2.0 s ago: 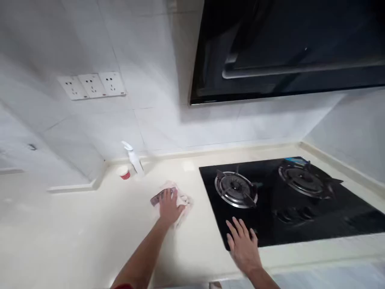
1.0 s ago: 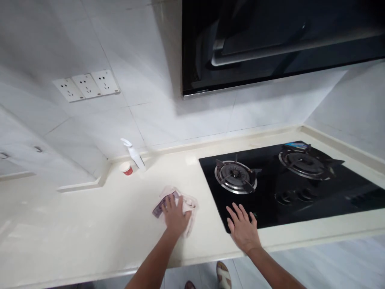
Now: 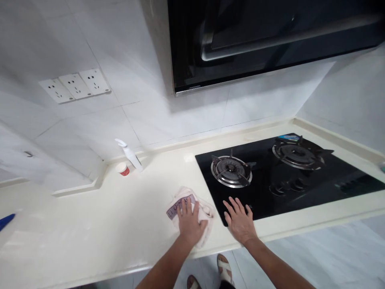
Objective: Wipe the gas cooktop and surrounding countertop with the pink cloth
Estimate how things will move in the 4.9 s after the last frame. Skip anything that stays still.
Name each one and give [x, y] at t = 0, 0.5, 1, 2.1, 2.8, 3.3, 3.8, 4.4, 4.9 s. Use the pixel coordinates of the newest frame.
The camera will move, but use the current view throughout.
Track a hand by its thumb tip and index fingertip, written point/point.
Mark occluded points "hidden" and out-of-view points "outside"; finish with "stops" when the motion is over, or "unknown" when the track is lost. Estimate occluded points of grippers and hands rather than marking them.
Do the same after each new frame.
pink cloth with purple stripe: [191, 214] [203, 229] [201, 227] [246, 207] [272, 198] [214, 225] [284, 211] [300, 203] [304, 198]
left hand: [206, 221]/[198, 203] [203, 243]/[199, 223] [185, 234]/[183, 220] [186, 230]/[183, 222] [185, 229]/[182, 221] [185, 228]/[181, 220] [210, 223]/[205, 213] [221, 220]/[216, 210] [220, 220]/[214, 210]
right hand: [227, 213]/[224, 202] [227, 212]/[224, 202] [197, 233]/[193, 220] [242, 224]/[234, 212] [276, 204]/[271, 199] [218, 249]/[215, 234] [299, 235]/[286, 217] [285, 211]/[287, 204] [298, 204]/[295, 198]

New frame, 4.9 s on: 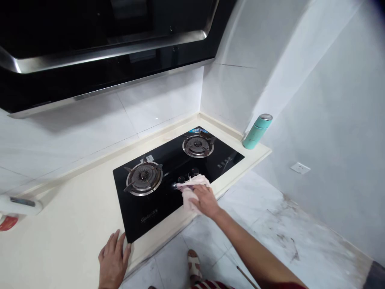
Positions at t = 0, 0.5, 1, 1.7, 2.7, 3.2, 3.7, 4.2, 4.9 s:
pink cloth with purple stripe: [194, 192] [197, 178] [200, 167] [181, 162] [161, 214] [171, 181] [181, 167] [182, 171] [186, 162]

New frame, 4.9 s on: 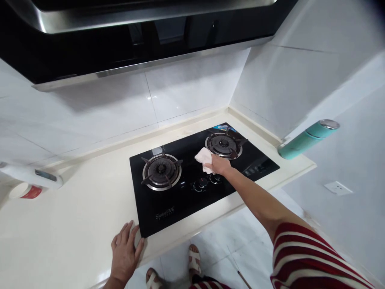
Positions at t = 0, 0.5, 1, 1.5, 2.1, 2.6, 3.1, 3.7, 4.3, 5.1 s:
pink cloth with purple stripe: [208, 161] [229, 169] [209, 196] [187, 192] [186, 201] [161, 225] [178, 212] [184, 213] [195, 222] [122, 267]
left hand: [140, 239]/[139, 227] [141, 239]/[139, 228] [141, 239]/[139, 227] [141, 239]/[139, 228] [141, 240]/[139, 228] [142, 240]/[140, 228] [142, 241]/[140, 229] [138, 239]/[139, 227] [140, 243]/[141, 232] [135, 259]/[134, 242]
right hand: [203, 165]/[209, 158] [229, 174]/[236, 169] [207, 208]/[211, 197] [180, 198]/[184, 188] [176, 208]/[176, 193] [163, 231]/[162, 216] [173, 216]/[173, 200] [189, 222]/[185, 213] [195, 228]/[195, 219] unknown

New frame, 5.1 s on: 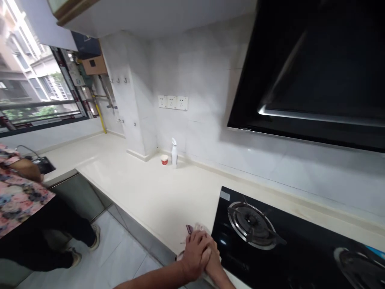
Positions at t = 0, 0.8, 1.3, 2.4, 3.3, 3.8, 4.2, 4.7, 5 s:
pink cloth with purple stripe: [196, 243] [198, 241] [203, 211] [181, 239] [200, 195] [161, 218] [190, 190] [181, 199] [144, 210]
left hand: [209, 251]/[211, 239] [209, 267]/[207, 239] [211, 222]/[210, 208] [183, 252]/[187, 233] [208, 202]/[205, 193] [168, 223]/[167, 209] [200, 195]/[195, 185] [188, 206]/[187, 196] [149, 213]/[149, 204]

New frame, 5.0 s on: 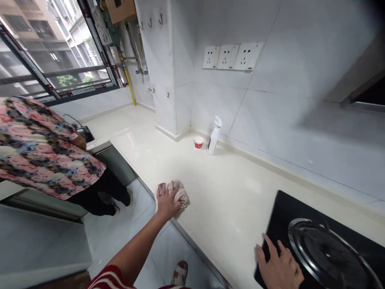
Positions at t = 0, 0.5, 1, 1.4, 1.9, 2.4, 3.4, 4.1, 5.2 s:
pink cloth with purple stripe: [173, 197] [167, 199] [181, 216] [165, 198] [209, 244] [222, 254] outside outside hidden
left hand: [179, 201]/[179, 190] [173, 202]/[166, 193] [182, 222]/[179, 210] [171, 200]/[164, 192] [223, 260]/[208, 234] [213, 262]/[207, 237] outside outside outside
right hand: [260, 247]/[266, 237] [260, 249]/[268, 239] [260, 248]/[268, 239] [261, 247]/[267, 238] [262, 246]/[266, 236] [220, 274]/[221, 248] outside outside unknown

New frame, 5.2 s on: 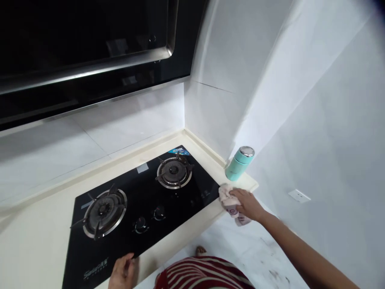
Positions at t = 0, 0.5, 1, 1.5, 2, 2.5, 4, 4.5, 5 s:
pink cloth with purple stripe: [233, 203] [210, 187] [192, 156] [209, 184] [196, 195] [188, 206] [184, 218] [165, 213] [166, 213]
right hand: [236, 205]/[227, 193] [206, 184]/[205, 175] [186, 154]/[188, 147] [205, 183]/[204, 174] [191, 196]/[185, 187] [184, 214]/[177, 204] [181, 213]/[176, 204] [160, 208]/[156, 204] [161, 210]/[157, 205]

